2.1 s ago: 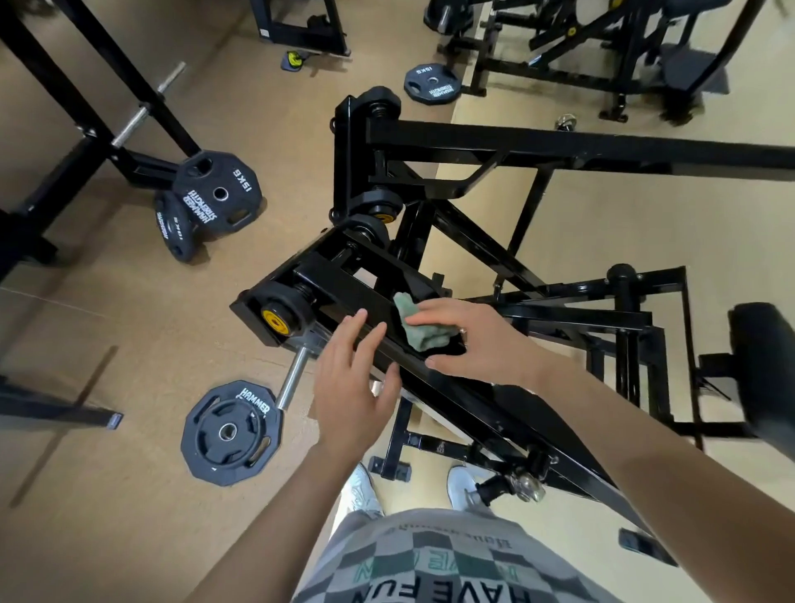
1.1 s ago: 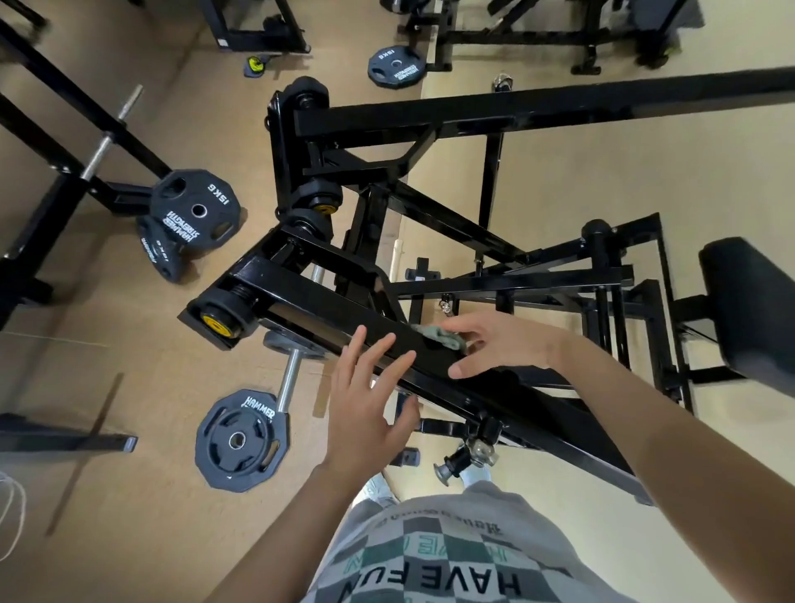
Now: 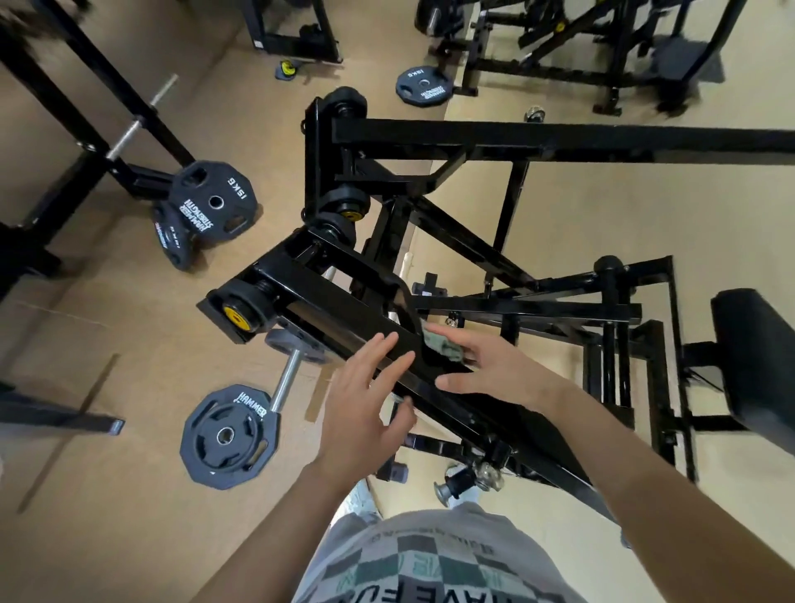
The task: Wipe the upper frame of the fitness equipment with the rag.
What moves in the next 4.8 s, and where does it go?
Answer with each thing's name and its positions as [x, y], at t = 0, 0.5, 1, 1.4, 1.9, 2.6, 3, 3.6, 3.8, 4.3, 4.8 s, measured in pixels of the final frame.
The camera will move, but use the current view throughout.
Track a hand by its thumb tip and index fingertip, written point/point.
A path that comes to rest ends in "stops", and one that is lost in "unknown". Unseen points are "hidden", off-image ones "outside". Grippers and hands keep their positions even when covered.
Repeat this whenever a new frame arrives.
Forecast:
green cleaning rag: [442, 344] [403, 275] [351, 250] [365, 261] [337, 249] [406, 298] [361, 284] [324, 270] [331, 274] [350, 288] [357, 403]
left hand: [407, 395]/[411, 354] [357, 333]/[345, 306] [354, 336]/[342, 301] [350, 335]/[343, 302] [350, 340]/[344, 301] [348, 339]/[343, 303] [343, 340]/[335, 302] [336, 351]/[327, 305] [338, 354]/[328, 306] [334, 358]/[325, 303] [358, 424]/[363, 385]
right hand: [438, 384]/[424, 325] [424, 289]/[392, 267] [355, 259]/[341, 238] [368, 276]/[357, 252] [344, 263]/[330, 252] [404, 320]/[398, 306] [366, 299]/[348, 279] [330, 283]/[310, 267] [334, 286]/[315, 272] [351, 300]/[336, 286] [356, 413]/[361, 396]

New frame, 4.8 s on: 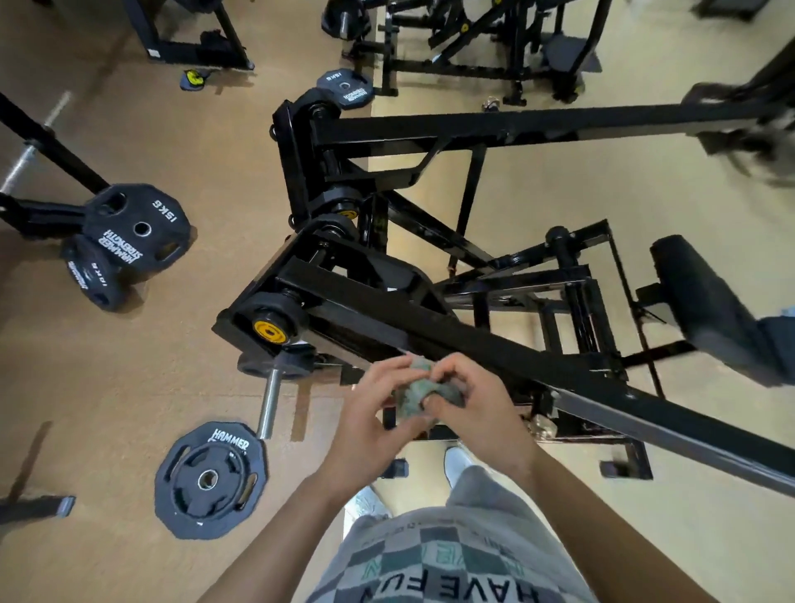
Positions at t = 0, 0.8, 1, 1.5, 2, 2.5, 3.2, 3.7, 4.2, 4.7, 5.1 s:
green cleaning rag: [425, 390] [424, 355] [485, 385] [450, 375] [514, 404] [435, 380] [458, 389] [447, 383] [424, 377] [394, 344] [312, 247]
left hand: [429, 410]/[428, 372] [424, 354]/[422, 344] [486, 385]/[484, 373] [449, 377]/[444, 366] [514, 405]/[513, 403] [426, 375]/[428, 371] [444, 379]/[453, 376] [416, 364]/[445, 365] [401, 361]/[416, 359] [383, 344]/[381, 327] [327, 269]/[324, 244]
right hand: [424, 401]/[430, 382] [518, 389]/[522, 351] [548, 396]/[560, 366] [560, 402]/[569, 372] [570, 412]/[570, 375] [565, 408]/[569, 375] [551, 396]/[553, 370] [549, 399]/[553, 372] [551, 404]/[557, 375] [534, 392]/[535, 365] [423, 358]/[424, 325]

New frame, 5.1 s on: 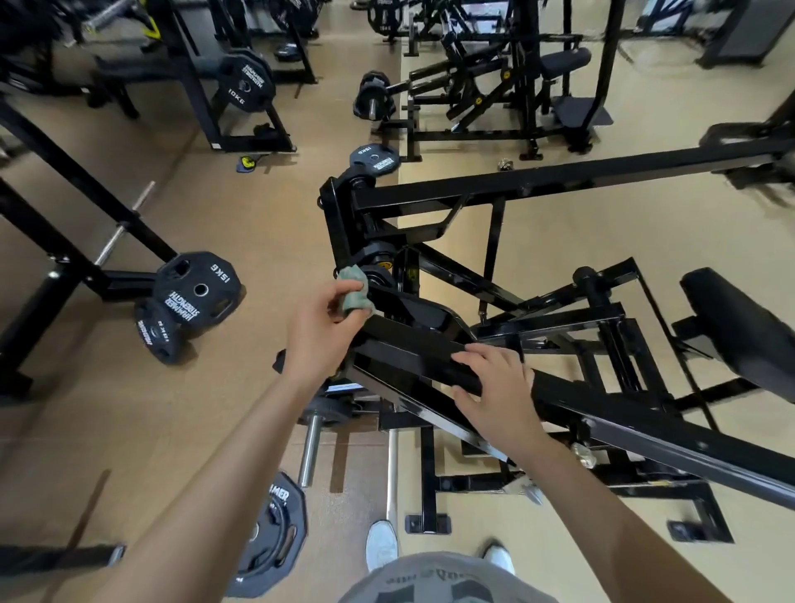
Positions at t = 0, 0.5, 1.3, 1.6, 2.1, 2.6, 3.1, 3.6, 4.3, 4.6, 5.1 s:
green cleaning rag: [354, 291] [357, 297] [310, 298] [328, 283] [301, 314] [336, 289] [292, 329] [308, 301] [309, 302] [300, 316] [311, 309]
left hand: [367, 309]/[363, 288] [358, 303]/[368, 297] [301, 313]/[308, 302] [319, 297]/[330, 288] [296, 340]/[305, 321] [330, 307]/[343, 296] [284, 348]/[295, 337] [307, 302]/[317, 296] [304, 252]/[325, 297] [298, 272]/[314, 317] [298, 263]/[325, 306]
right hand: [455, 386]/[453, 356] [418, 366]/[415, 336] [362, 342]/[361, 313] [359, 338]/[353, 313] [346, 328]/[358, 312] [345, 327]/[359, 310] [344, 325]/[360, 306] [299, 322]/[312, 307] [313, 324]/[315, 314] [309, 320]/[314, 313] [305, 315]/[313, 313]

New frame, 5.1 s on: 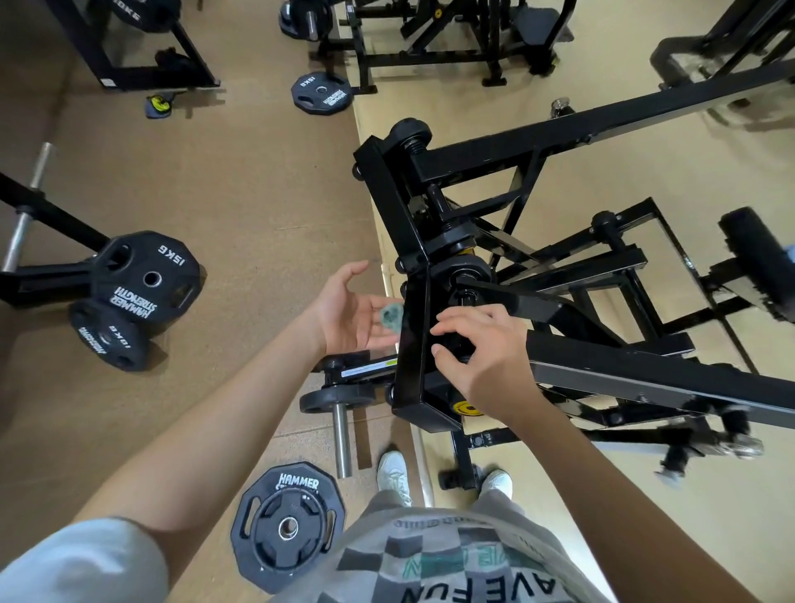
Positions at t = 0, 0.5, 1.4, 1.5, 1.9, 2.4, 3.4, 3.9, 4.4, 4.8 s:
green cleaning rag: [393, 318] [388, 349] [394, 342] [405, 320] [436, 273] [425, 340] [429, 426] [558, 508] [654, 583] outside
left hand: [372, 264]/[403, 310] [368, 295]/[408, 339] [366, 316]/[401, 334] [378, 298]/[415, 317] [444, 280]/[451, 283] [411, 338]/[430, 365] [456, 471]/[464, 432] [555, 519]/[558, 503] [621, 569]/[613, 571] [671, 569]/[657, 567]
right hand: [435, 344]/[431, 336] [434, 344]/[431, 336] [436, 346]/[431, 334] [438, 345]/[432, 328] [499, 328]/[503, 329] [503, 327]/[507, 329] [502, 365]/[502, 314] [561, 528]/[561, 475] [685, 578]/[704, 590] outside/[707, 593]

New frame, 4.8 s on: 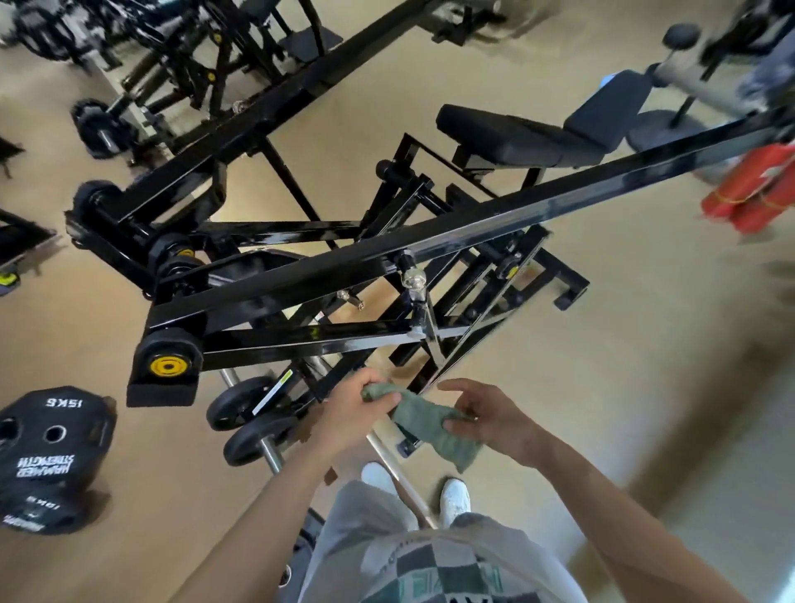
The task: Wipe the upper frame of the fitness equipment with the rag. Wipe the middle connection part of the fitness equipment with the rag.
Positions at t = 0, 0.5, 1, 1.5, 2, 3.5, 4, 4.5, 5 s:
green cleaning rag: [429, 423] [477, 358] [435, 308] [431, 315] [443, 316] [436, 324] [433, 320] stops
left hand: [398, 394]/[389, 398] [422, 327]/[410, 312] [419, 326]/[412, 315] [421, 326]/[415, 311] [414, 326]/[413, 314] [410, 324]/[407, 314] [416, 328]/[413, 318] [435, 326]/[422, 318] [429, 315]/[418, 305]
right hand: [442, 426]/[438, 395] [476, 355]/[484, 348] [436, 321]/[430, 296] [447, 311]/[433, 295] [448, 312]/[440, 305] [429, 319]/[426, 304] [427, 315]/[424, 301] [437, 305]/[432, 308] [432, 307]/[421, 302]

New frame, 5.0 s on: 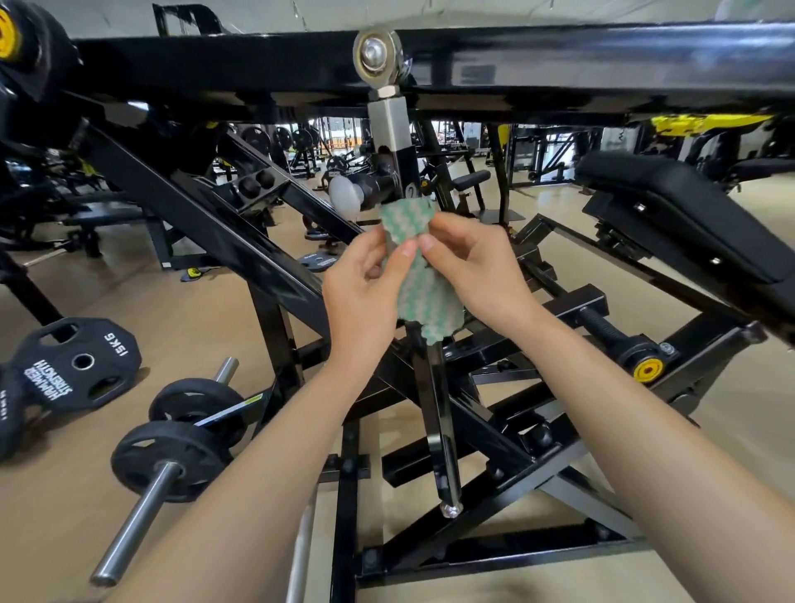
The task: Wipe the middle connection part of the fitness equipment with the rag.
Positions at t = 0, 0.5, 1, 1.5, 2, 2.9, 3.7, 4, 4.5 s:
green cleaning rag: [421, 271] [433, 336] [447, 424] [448, 493] [445, 472] [611, 417] [568, 464] [588, 455] [594, 432]
left hand: [408, 245]/[400, 227] [423, 326]/[420, 317] [438, 418]/[436, 408] [443, 495]/[441, 479] [438, 473]/[437, 455] [605, 426]/[604, 415] [571, 442]/[559, 426] [586, 442]/[580, 419] [592, 431]/[587, 391]
right hand: [423, 239]/[407, 222] [437, 326]/[437, 302] [448, 416]/[452, 405] [460, 487]/[453, 472] [456, 473]/[448, 455] [611, 431]/[625, 419] [574, 471]/[588, 446] [603, 448]/[612, 422] [605, 450]/[623, 427]

